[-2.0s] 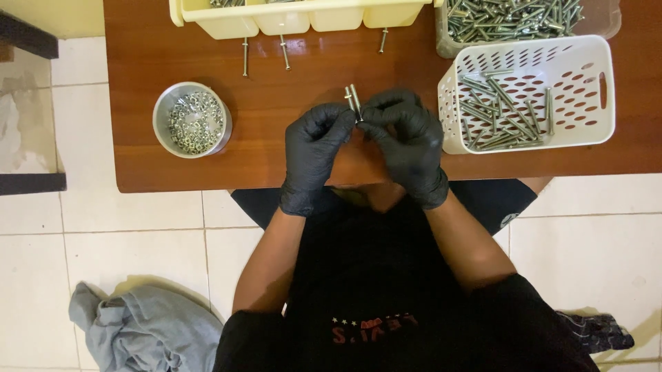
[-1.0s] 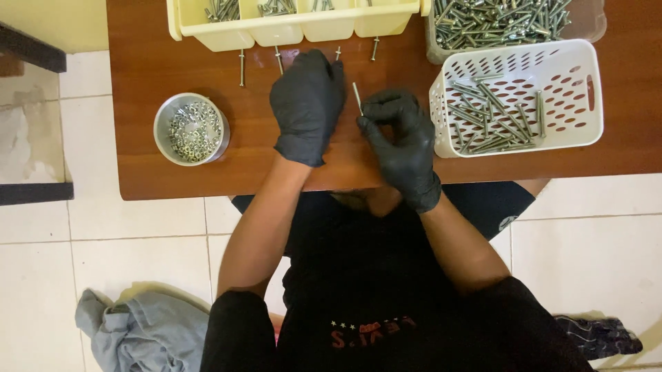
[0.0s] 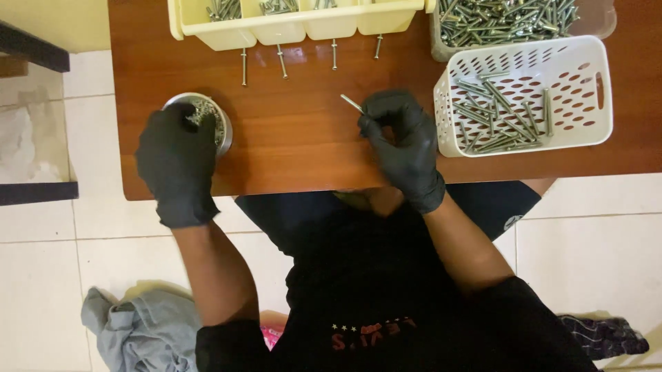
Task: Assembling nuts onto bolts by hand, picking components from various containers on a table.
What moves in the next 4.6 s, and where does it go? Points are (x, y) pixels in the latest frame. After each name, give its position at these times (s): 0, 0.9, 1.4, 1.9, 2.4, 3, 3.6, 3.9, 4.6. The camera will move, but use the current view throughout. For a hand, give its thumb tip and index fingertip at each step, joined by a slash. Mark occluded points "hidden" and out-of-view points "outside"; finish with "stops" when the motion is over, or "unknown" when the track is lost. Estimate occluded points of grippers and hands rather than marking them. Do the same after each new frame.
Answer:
silver bolt: (353, 104) (350, 115) (345, 119) (344, 120) (346, 121) (345, 126) (348, 126) (341, 127) (340, 128)
small square nut: hidden (310, 109) (332, 118) (332, 119) (331, 121) (330, 123) (333, 126) (334, 125) (337, 122)
left hand: (204, 116)/(192, 114) (318, 111)/(308, 97) (336, 117)/(321, 77) (337, 120)/(321, 85) (339, 119)/(335, 108) (334, 119)/(333, 110) (335, 123)/(335, 115) (329, 117)/(340, 115) (335, 123)/(321, 88)
right hand: (364, 113)/(369, 106) (374, 116)/(363, 103) (367, 116)/(360, 104) (365, 113)/(357, 111) (360, 114)/(359, 111) (344, 127)/(355, 140) (346, 127)/(348, 121) (350, 122)/(352, 133) (347, 128)/(342, 132)

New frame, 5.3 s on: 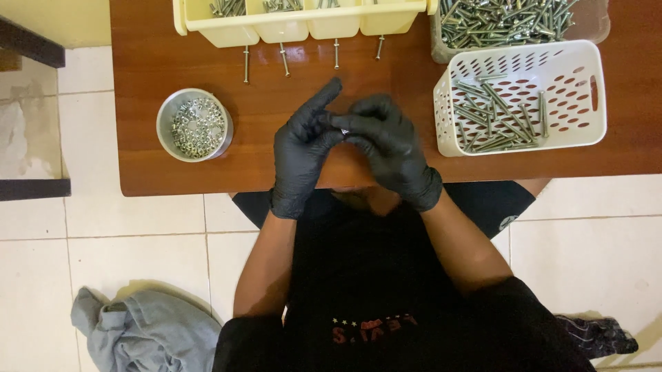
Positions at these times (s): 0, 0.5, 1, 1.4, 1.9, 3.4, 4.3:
silver bolt: (343, 131) (346, 117) (346, 116) (351, 117) (341, 109) (339, 109) outside
small square nut: (348, 115) (354, 113) (354, 112) (358, 115) (344, 102) (341, 102) hidden
left hand: (346, 127)/(331, 84) (338, 120)/(331, 84) (338, 118)/(327, 82) (345, 122)/(334, 83) (344, 118)/(328, 73) (347, 123)/(324, 75) outside
right hand: (346, 133)/(341, 117) (350, 125)/(358, 101) (341, 140)/(354, 105) (354, 118)/(352, 100) (346, 106)/(350, 98) (337, 113)/(344, 99) (347, 111)/(342, 99)

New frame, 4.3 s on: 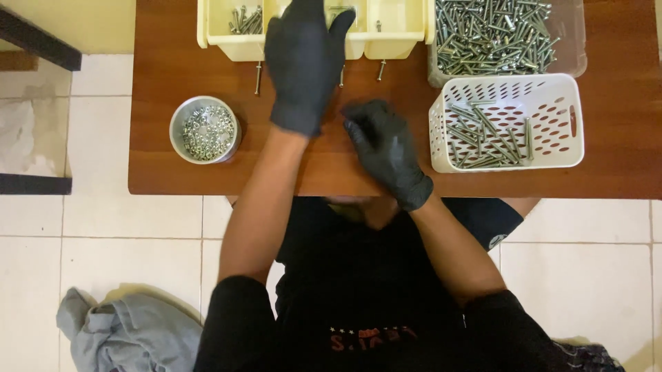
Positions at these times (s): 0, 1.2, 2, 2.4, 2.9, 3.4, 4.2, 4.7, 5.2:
silver bolt: hidden hidden (494, 117) (380, 169) (356, 142) (362, 136) (361, 134) (372, 128) (367, 133)
left hand: (349, 14)/outside (330, 134)/(337, 117) (333, 135)/(339, 124) (332, 128)/(340, 119) (325, 127)/(333, 112) (340, 134)/(337, 92) (360, 131)/(351, 88) (348, 126)/(340, 91) (321, 133)/(313, 102)
right hand: (349, 123)/(346, 112) (480, 130)/(474, 119) (499, 123)/(486, 102) (380, 173)/(377, 162) (354, 143)/(349, 129) (370, 142)/(376, 131) (363, 141)/(366, 134) (372, 132)/(374, 105) (366, 135)/(370, 114)

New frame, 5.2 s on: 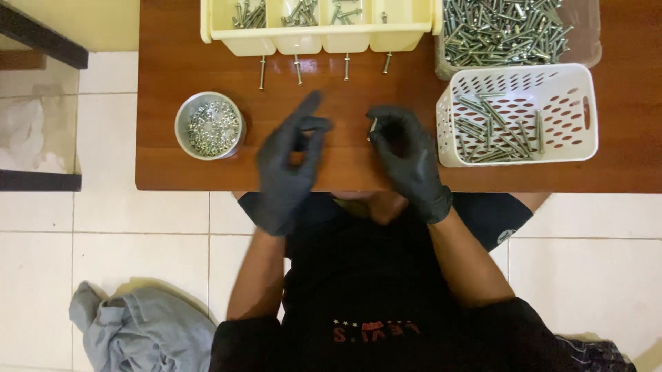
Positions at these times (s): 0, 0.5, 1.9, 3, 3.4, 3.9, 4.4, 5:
silver bolt: (372, 128) (364, 137) (363, 136) (365, 137) (363, 133) (348, 115) (349, 125) (345, 122)
small square nut: hidden hidden hidden hidden (314, 114) (337, 115) (336, 120) (334, 121)
left hand: (325, 128)/(317, 96) (228, 127)/(225, 113) (218, 129)/(214, 116) (247, 112)/(254, 106) (311, 114)/(312, 98) (338, 117)/(330, 89) (338, 120)/(331, 100) (336, 119)/(331, 102)
right hand: (371, 129)/(375, 109) (363, 139)/(364, 124) (361, 142)/(360, 116) (367, 137)/(352, 111) (366, 137)/(351, 104) (340, 122)/(348, 117) (344, 128)/(350, 123) (352, 125)/(353, 119)

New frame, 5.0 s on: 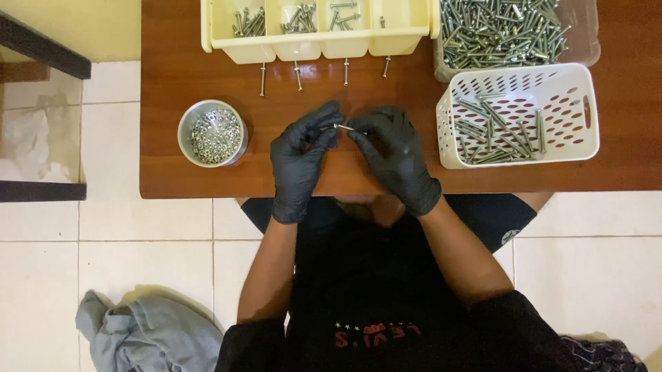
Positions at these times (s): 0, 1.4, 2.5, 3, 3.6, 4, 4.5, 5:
silver bolt: (345, 127) (365, 116) (361, 122) (370, 118) (362, 124) (363, 122) (363, 122) (370, 124)
small square nut: (335, 126) (337, 126) (327, 113) stops
silver bolt with nut: (298, 75) (298, 75) (298, 75) (298, 75) (298, 75) (298, 75) (296, 72) (357, 112)
left hand: (337, 124)/(331, 108) (336, 128)/(338, 100) (247, 86)/(241, 73) (261, 83)/(250, 81) (251, 86)/(244, 84) (261, 79)/(251, 88) (300, 77)/(285, 85) (352, 120)/(351, 124)
right hand: (353, 129)/(354, 124) (372, 118)/(363, 99) (361, 127)/(356, 109) (370, 123)/(373, 98) (362, 123)/(350, 109) (363, 128)/(356, 111) (364, 126)/(358, 109) (370, 124)/(378, 100)

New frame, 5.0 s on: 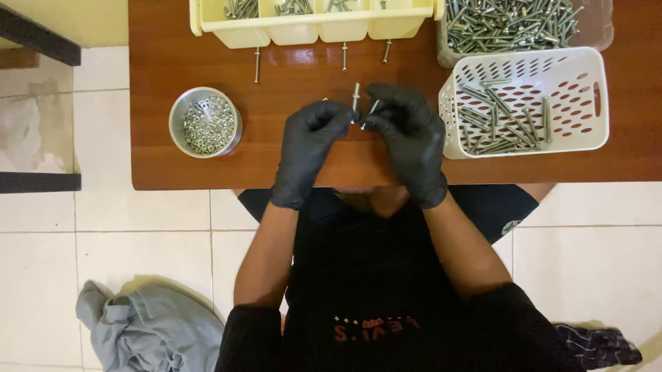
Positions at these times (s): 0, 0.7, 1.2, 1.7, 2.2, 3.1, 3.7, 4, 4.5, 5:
silver bolt with nut: (356, 101) (364, 110) (361, 111) (362, 112) (363, 118) (365, 120) (308, 78) (300, 68) (293, 59) (293, 61)
left hand: (351, 109)/(350, 114) (358, 120)/(356, 125) (358, 121)/(356, 125) (356, 121)/(355, 122) (359, 125)/(356, 125) (359, 126)/(359, 134) (307, 92)/(304, 101) (302, 81)/(291, 87) (305, 67)/(286, 78) (264, 68)/(255, 75)
right hand: (370, 113)/(378, 88) (366, 114)/(380, 93) (370, 112)/(375, 90) (369, 111)/(374, 93) (368, 110)/(374, 96) (364, 113)/(372, 100) (373, 110)/(375, 95) (371, 110)/(373, 98) (367, 112)/(368, 97) (364, 111)/(365, 98)

